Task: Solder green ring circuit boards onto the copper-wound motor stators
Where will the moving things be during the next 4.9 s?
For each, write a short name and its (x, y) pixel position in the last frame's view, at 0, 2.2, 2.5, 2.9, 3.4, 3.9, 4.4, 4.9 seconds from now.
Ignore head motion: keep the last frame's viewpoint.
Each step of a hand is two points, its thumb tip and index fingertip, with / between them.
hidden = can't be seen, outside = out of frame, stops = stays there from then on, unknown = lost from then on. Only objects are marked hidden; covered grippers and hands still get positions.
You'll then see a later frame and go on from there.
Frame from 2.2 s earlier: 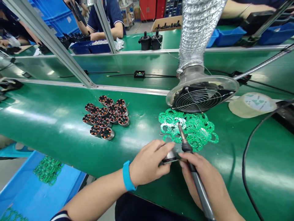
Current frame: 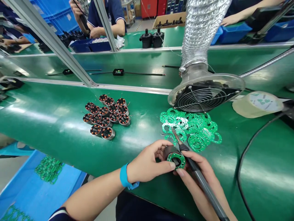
soldering iron: (195, 169) hidden hidden (202, 167) (204, 161) (187, 151) (209, 175) (208, 174)
motor stator with green ring board: (174, 158) (125, 78) stops
copper-wound motor stator: (124, 120) (128, 129) (159, 159) (166, 164) (156, 145) (154, 144) (161, 147) (161, 146)
left hand: (177, 166)/(175, 148) (130, 136)/(131, 132) (157, 179)/(158, 150) (160, 169)/(172, 157) (160, 154)/(158, 141) (159, 153)/(161, 139) (164, 153)/(168, 142) (163, 152)/(167, 141)

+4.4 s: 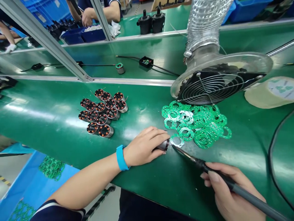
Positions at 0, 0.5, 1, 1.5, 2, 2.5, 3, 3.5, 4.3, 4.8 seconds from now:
soldering iron: (218, 175) (217, 174) (208, 182) (211, 179) (191, 167) (215, 164) (186, 164) (192, 168) (211, 183) (212, 173)
copper-wound motor stator: (163, 145) (164, 144) (163, 143) (163, 143) (162, 143) (170, 155) (169, 153) (170, 157) stops
green ring circuit board: (177, 141) (177, 141) (177, 141) (177, 141) (174, 139) (185, 150) (170, 150) (170, 155) stops
left hand: (167, 151)/(171, 139) (166, 149)/(170, 138) (166, 148)/(169, 137) (166, 148)/(169, 137) (164, 148)/(168, 138) (175, 170)/(174, 149) (160, 148)/(161, 150) (170, 150)/(167, 150) (162, 147)/(161, 148) (161, 147)/(161, 148)
right hand: (210, 168)/(206, 165) (207, 166)/(205, 164) (197, 174)/(195, 171) (199, 171)/(198, 166) (181, 159)/(177, 148) (185, 150)/(191, 139) (169, 158)/(170, 144) (175, 161)/(170, 142) (207, 183)/(199, 172) (197, 171)/(196, 154)

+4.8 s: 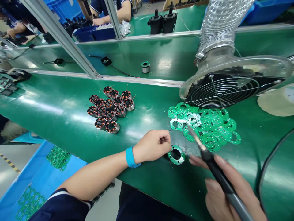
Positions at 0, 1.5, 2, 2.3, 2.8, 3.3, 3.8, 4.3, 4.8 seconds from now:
soldering iron: (220, 176) (197, 174) (214, 189) (214, 188) (195, 168) (196, 174) (213, 191) (212, 191) (218, 186)
left hand: (167, 147)/(166, 147) (172, 148)/(170, 150) (167, 147)/(169, 148) (169, 147)/(170, 148) (170, 150)/(171, 145) (175, 150)/(173, 152) (165, 147)/(166, 149) (166, 146)/(167, 151) (167, 145)/(167, 152)
right hand: (203, 172)/(203, 155) (185, 164)/(180, 152) (210, 188)/(200, 177) (208, 189)/(198, 178) (179, 158)/(178, 142) (178, 163)/(178, 148) (208, 188)/(197, 176) (207, 188)/(194, 181) (205, 178)/(201, 164)

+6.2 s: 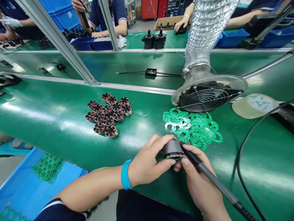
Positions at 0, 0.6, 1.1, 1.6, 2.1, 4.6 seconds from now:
soldering iron: (204, 170) (198, 172) (202, 163) (189, 168) (201, 166) (273, 148)
copper-wound motor stator: (173, 149) (167, 162) (167, 151) (169, 159) (169, 153) (139, 82)
green ring circuit board: (175, 157) (167, 162) (168, 157) (170, 159) (170, 154) (138, 80)
copper-wound motor stator: (127, 109) (127, 109) (127, 109) (127, 109) (127, 109) (139, 122)
left hand: (172, 159)/(175, 137) (167, 168)/(171, 156) (164, 157)/(172, 144) (174, 160)/(173, 150) (171, 159)/(174, 148) (140, 126)/(141, 125)
right hand: (183, 157)/(183, 147) (184, 163)/(175, 158) (181, 156)/(180, 143) (170, 166)/(178, 147) (184, 157)/(182, 150) (234, 141)/(243, 137)

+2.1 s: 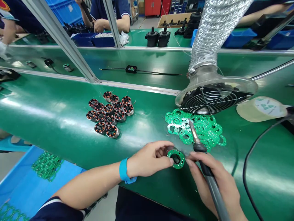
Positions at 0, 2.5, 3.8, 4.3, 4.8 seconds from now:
soldering iron: (207, 171) (281, 154) (198, 163) (201, 170) (225, 188)
copper-wound motor stator: (175, 158) (123, 85) stops
green ring circuit board: (175, 159) (125, 85) stops
copper-wound motor stator: (129, 109) (141, 123) (165, 153) (173, 163) (171, 159)
green ring circuit board: hidden (185, 137) (180, 156) (183, 153) (183, 153)
left hand: (174, 163)/(177, 150) (142, 127)/(143, 125) (168, 162)/(173, 149) (180, 173)/(184, 158) (175, 166)/(181, 155)
right hand: (189, 161)/(187, 154) (239, 145)/(248, 141) (182, 158)/(182, 147) (191, 162)/(187, 153) (207, 174)/(202, 157)

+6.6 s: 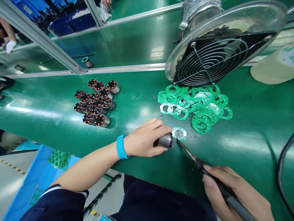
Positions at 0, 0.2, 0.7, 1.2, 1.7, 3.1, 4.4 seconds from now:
soldering iron: (216, 182) (221, 180) (219, 169) (217, 168) (218, 168) (199, 160) (184, 148)
green ring circuit board: (179, 133) (179, 133) (179, 133) (179, 133) (179, 133) (177, 132) (170, 139)
left hand: (166, 147)/(172, 134) (167, 147)/(173, 134) (167, 148)/(171, 134) (164, 144)/(170, 131) (164, 143)/(169, 131) (165, 144)/(169, 131) (164, 132)/(163, 135)
right hand: (208, 175)/(202, 169) (204, 170)/(203, 165) (199, 159)/(194, 150) (208, 159)/(202, 154) (206, 160)/(202, 157) (184, 151)/(180, 139) (171, 143)/(166, 128)

